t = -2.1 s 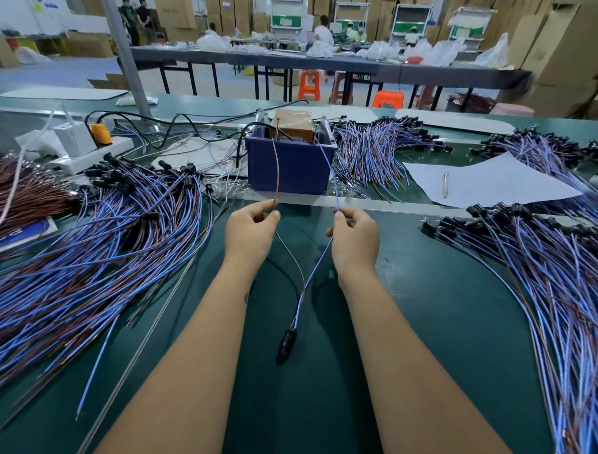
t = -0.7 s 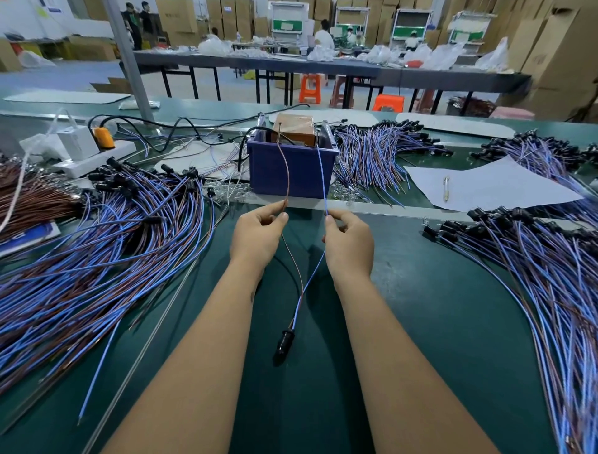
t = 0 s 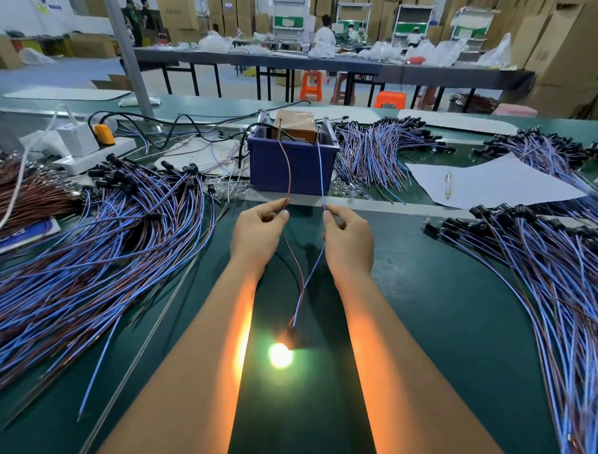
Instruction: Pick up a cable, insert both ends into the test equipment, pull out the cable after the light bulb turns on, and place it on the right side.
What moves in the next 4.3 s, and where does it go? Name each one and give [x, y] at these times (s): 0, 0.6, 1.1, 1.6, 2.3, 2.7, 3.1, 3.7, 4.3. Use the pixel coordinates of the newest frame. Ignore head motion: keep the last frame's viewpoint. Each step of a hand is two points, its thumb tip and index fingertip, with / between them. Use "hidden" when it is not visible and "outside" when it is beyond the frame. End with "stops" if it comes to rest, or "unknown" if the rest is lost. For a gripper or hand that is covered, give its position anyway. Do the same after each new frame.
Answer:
blue and brown cable with bulb socket: [321, 253] [319, 253] [318, 252] [317, 250] [320, 248] [305, 255] [291, 248] [303, 209] [426, 280]
left hand: [286, 209]/[291, 198] [285, 211]/[290, 197] [287, 211]/[292, 199] [278, 207]/[283, 196] [274, 206]/[277, 196] [298, 201]/[307, 209] [284, 201]/[286, 205] [284, 209]/[274, 210] [403, 304]/[421, 308]
right hand: [328, 210]/[324, 203] [326, 210]/[321, 204] [323, 208]/[320, 202] [321, 209]/[318, 203] [326, 207]/[320, 199] [301, 218]/[291, 203] [299, 226]/[294, 205] [341, 203]/[333, 197] [424, 222]/[414, 236]

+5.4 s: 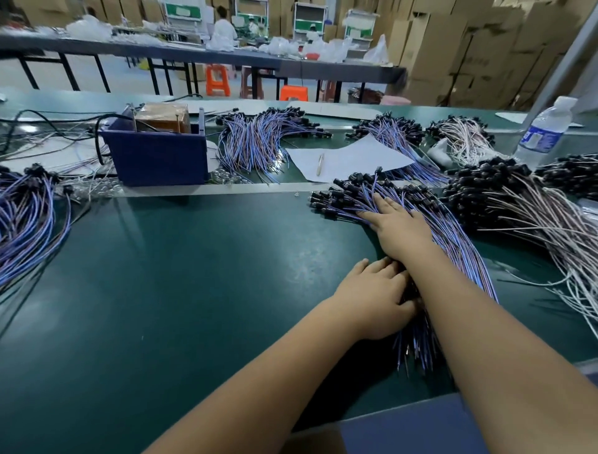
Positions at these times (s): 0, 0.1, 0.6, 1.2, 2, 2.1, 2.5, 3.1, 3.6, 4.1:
blue and brown cable with bulb socket: hidden hidden hidden hidden [108, 188] [124, 188] [122, 228] [200, 230] [184, 232] [159, 234]
left hand: [419, 295]/[415, 261] [423, 305]/[421, 266] [265, 231]/[282, 232] [88, 232]/[84, 224] [93, 195]/[102, 192] [108, 187]/[122, 186] [122, 179]/[122, 210] [169, 201]/[174, 215] [167, 200]/[170, 198] [143, 203]/[147, 196]
right hand: [373, 220]/[358, 210] [380, 219]/[361, 208] [324, 206]/[332, 187] [172, 224]/[169, 222] [175, 217]/[161, 215] [174, 212]/[158, 210] [175, 196]/[156, 201] [193, 199]/[190, 195] [170, 207]/[164, 203] [199, 198]/[192, 193]

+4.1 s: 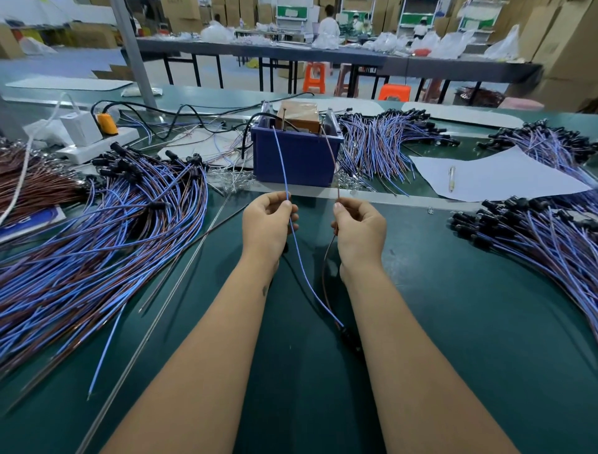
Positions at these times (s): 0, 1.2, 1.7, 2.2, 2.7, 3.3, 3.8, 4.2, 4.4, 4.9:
blue and brown cable with bulb socket: [294, 236] [284, 236] [284, 236] [282, 232] [283, 234] [302, 238] [324, 198] [356, 228] [380, 242] [573, 290]
left hand: [284, 203]/[289, 197] [279, 200]/[285, 192] [279, 199]/[286, 192] [276, 199]/[282, 191] [280, 197]/[285, 190] [288, 191]/[293, 191] [291, 198]/[292, 199] [340, 241]/[343, 240] [373, 257]/[379, 256] [548, 327]/[592, 300]
right hand: [337, 205]/[335, 200] [330, 203]/[327, 196] [328, 203]/[326, 197] [328, 203]/[324, 198] [330, 201]/[327, 195] [303, 212]/[299, 196] [332, 193]/[321, 190] [376, 198]/[361, 213] [386, 206]/[373, 218] [563, 221]/[552, 227]

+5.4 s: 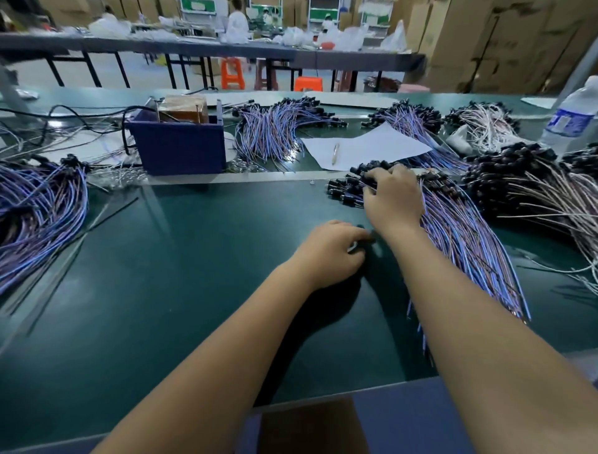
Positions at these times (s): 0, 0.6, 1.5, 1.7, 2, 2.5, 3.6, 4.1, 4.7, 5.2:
blue and brown cable with bulb socket: hidden hidden hidden hidden hidden [69, 184] [183, 189] [200, 221] [166, 202] [152, 212]
left hand: [357, 248]/[371, 235] [182, 205]/[194, 206] [99, 214]/[104, 190] [94, 218]/[91, 203] [96, 205]/[85, 208] [49, 181]/[57, 180] [175, 177]/[175, 177] [200, 207]/[198, 195] [152, 185]/[151, 181] [116, 173]/[140, 181]
right hand: [370, 184]/[370, 174] [199, 207]/[186, 199] [188, 209]/[183, 209] [187, 209]/[182, 210] [188, 209]/[183, 210] [189, 207]/[182, 210] [173, 170]/[179, 170] [190, 179]/[181, 183] [228, 177]/[220, 171] [237, 186]/[224, 177]

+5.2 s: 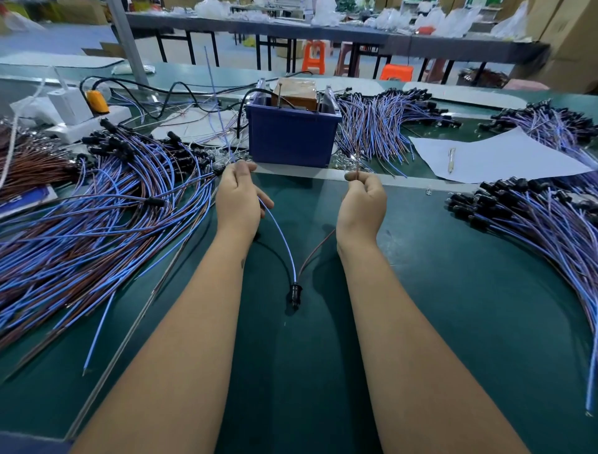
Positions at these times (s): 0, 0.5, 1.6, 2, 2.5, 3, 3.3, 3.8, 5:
blue and brown cable with bulb socket: [263, 205] [266, 221] [266, 221] [276, 217] [273, 212] [274, 211] [273, 209] [268, 210] [275, 212]
left hand: [238, 160]/[257, 170] [242, 174]/[258, 179] [251, 170]/[259, 161] [264, 167]/[268, 158] [265, 163]/[270, 153] [264, 158]/[268, 150] [261, 157]/[264, 148] [249, 155]/[256, 146] [263, 157]/[267, 150]
right hand: [353, 189]/[344, 178] [364, 177]/[350, 176] [356, 173]/[348, 169] [348, 169]/[340, 167] [335, 169]/[327, 163] [332, 170]/[324, 165] [328, 169]/[320, 163] [328, 170]/[319, 165] [323, 171]/[314, 165]

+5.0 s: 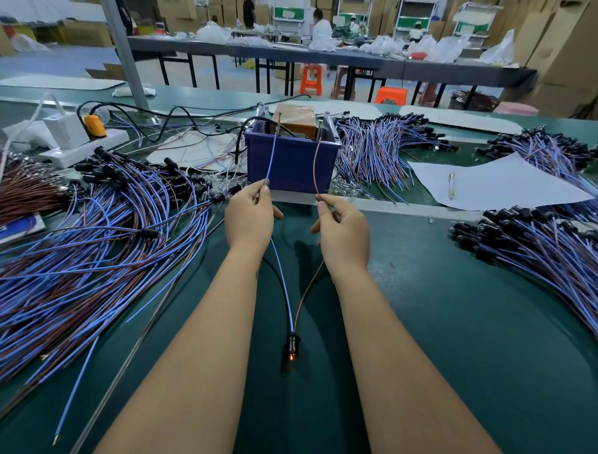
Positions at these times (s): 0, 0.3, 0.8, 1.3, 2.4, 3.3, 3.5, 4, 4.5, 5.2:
blue and brown cable with bulb socket: [273, 242] [272, 241] [273, 241] [273, 242] [273, 243] [266, 244] [266, 253] [265, 241] [264, 231] [264, 231]
left hand: [261, 185]/[266, 178] [262, 185]/[266, 179] [262, 186]/[266, 178] [264, 186]/[268, 177] [269, 187]/[276, 178] [256, 193]/[268, 190] [253, 184]/[266, 181] [261, 164]/[268, 162] [268, 167]/[278, 181] [277, 164]/[281, 184]
right hand: [323, 201]/[314, 194] [319, 198]/[312, 189] [320, 199]/[314, 187] [322, 199]/[316, 187] [319, 200]/[312, 188] [350, 199]/[342, 193] [346, 191]/[335, 186] [337, 168]/[331, 160] [329, 171]/[323, 163] [323, 171]/[317, 161]

